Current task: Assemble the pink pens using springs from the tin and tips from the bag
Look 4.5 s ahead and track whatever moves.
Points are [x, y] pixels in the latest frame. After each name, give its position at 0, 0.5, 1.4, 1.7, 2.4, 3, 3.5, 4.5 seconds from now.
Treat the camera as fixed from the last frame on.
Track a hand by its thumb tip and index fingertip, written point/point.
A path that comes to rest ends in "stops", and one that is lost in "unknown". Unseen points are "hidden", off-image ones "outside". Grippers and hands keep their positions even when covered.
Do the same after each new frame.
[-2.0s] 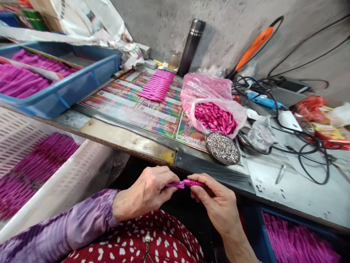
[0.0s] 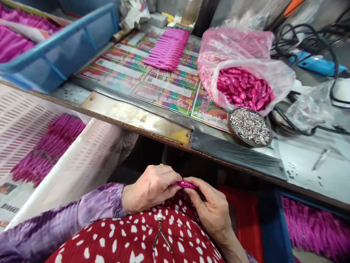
pink plastic pen body: [175, 184] [175, 184] [183, 159] [183, 158] [184, 164] hidden hidden hidden
shiny magenta pen tip: [187, 185] [186, 185] [196, 159] [196, 158] [199, 164] [196, 170] [196, 166] [196, 159]
left hand: [180, 184]/[181, 185] [181, 185]/[179, 184] [185, 158]/[190, 159] [185, 156]/[188, 159] [186, 162]/[188, 168] [190, 168]/[188, 173] [186, 170]/[188, 177] [186, 156]/[190, 159]
right hand: [187, 186]/[182, 182] [187, 186]/[182, 182] [247, 140]/[245, 135] [246, 139]/[241, 135] [237, 148]/[236, 152] [204, 165]/[201, 172] [200, 173]/[193, 173] [245, 138]/[240, 135]

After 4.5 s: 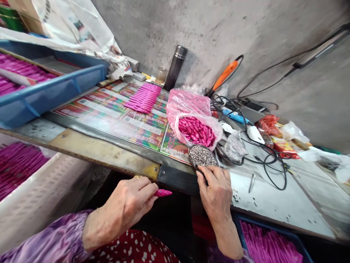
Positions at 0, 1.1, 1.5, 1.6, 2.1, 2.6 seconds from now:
shiny magenta pen tip: [163, 193] [162, 202] [160, 201] [159, 202] [145, 153] [137, 123]
left hand: [154, 191]/[158, 193] [157, 202]/[158, 203] [157, 203]/[156, 205] [158, 202]/[155, 206] [156, 196]/[152, 202] [129, 124]/[133, 123]
right hand: [200, 170]/[197, 167] [168, 198]/[165, 203] [166, 202]/[162, 206] [166, 205]/[160, 205] [163, 206]/[156, 198] [178, 178]/[175, 175]

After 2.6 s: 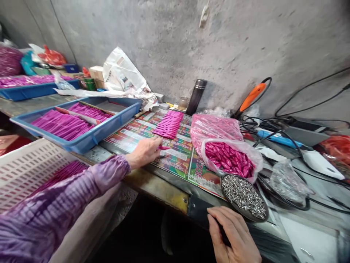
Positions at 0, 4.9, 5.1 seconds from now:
pink plastic pen body half: hidden [184, 228] [191, 241]
left hand: [157, 150]/[161, 149] [203, 227]/[192, 222] [208, 243]/[196, 241]

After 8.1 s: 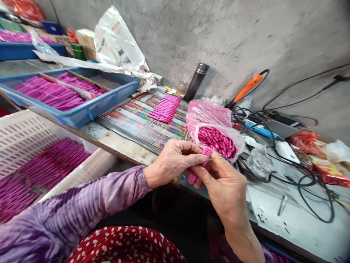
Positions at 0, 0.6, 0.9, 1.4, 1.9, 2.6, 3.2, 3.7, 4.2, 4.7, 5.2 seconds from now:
pink plastic pen body half: [198, 164] [206, 151] [195, 174] [199, 181] [190, 178] [179, 172] [181, 179] [184, 198] [181, 200] [174, 205] [169, 208]
pink plastic pen body half: [201, 167] [209, 152] [197, 176] [200, 184] [191, 181] [180, 175] [181, 182] [185, 201] [182, 203] [174, 207] [169, 210]
shiny magenta pen tip: hidden hidden hidden hidden hidden hidden [220, 166] [210, 201] [202, 203] [188, 205] [182, 209]
left hand: [220, 157]/[205, 163] [224, 145]/[212, 149] [215, 169]/[202, 172] [204, 190]/[200, 188] [188, 181]/[192, 183] [181, 174]/[184, 177] [183, 182]/[186, 184] [184, 200]/[190, 202] [181, 202]/[187, 204] [177, 205]/[181, 206] [172, 208]/[175, 209]
right hand: [192, 161]/[194, 152] [199, 147]/[201, 144] [196, 169]/[195, 157] [200, 182]/[198, 182] [200, 177]/[199, 177] [214, 148]/[211, 148] [215, 165]/[215, 163] [203, 201]/[208, 198] [197, 202]/[200, 199] [185, 208]/[185, 202] [178, 212]/[177, 206]

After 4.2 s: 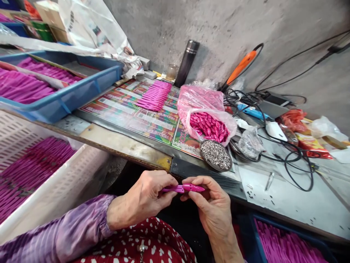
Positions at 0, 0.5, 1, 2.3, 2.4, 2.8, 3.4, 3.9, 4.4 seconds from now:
pink plastic pen body half: [173, 188] [166, 193] [161, 197] [162, 199] [164, 195] [166, 182] [164, 180] [163, 183] [164, 186]
pink plastic pen body half: [173, 191] [166, 196] [162, 198] [162, 201] [165, 197] [167, 183] [164, 181] [163, 185] [164, 188]
shiny magenta pen tip: [194, 188] [181, 192] [175, 196] [173, 199] [177, 196] [177, 182] [174, 180] [174, 183] [176, 186]
left hand: [173, 190]/[179, 191] [169, 193]/[173, 194] [164, 196]/[168, 197] [166, 198]/[167, 198] [167, 194]/[169, 195] [167, 180]/[171, 181] [166, 178]/[169, 179] [164, 183]/[168, 184] [165, 185]/[168, 188]
right hand: [188, 189]/[192, 185] [177, 195]/[178, 189] [171, 199]/[169, 194] [170, 202]/[168, 195] [176, 197]/[174, 189] [216, 168]/[214, 165] [211, 164]/[209, 162] [211, 162]/[210, 167] [209, 170]/[209, 171]

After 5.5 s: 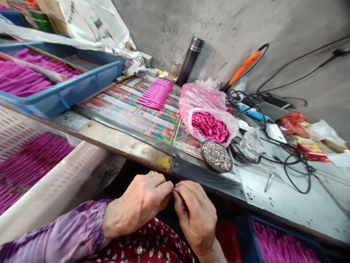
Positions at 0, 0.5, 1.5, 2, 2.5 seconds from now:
shiny magenta pen tip: hidden [181, 185] [177, 183] [176, 186] [174, 186]
tiny metal spring: hidden hidden [212, 166] [183, 187] hidden
left hand: [169, 190]/[169, 196] [171, 184]/[173, 186] [168, 182]/[169, 184] [169, 187]/[170, 189] [171, 185]/[164, 191]
right hand: [179, 192]/[173, 192] [205, 176]/[204, 173] [216, 165]/[213, 167] [188, 185]/[186, 189] [181, 187]/[174, 187]

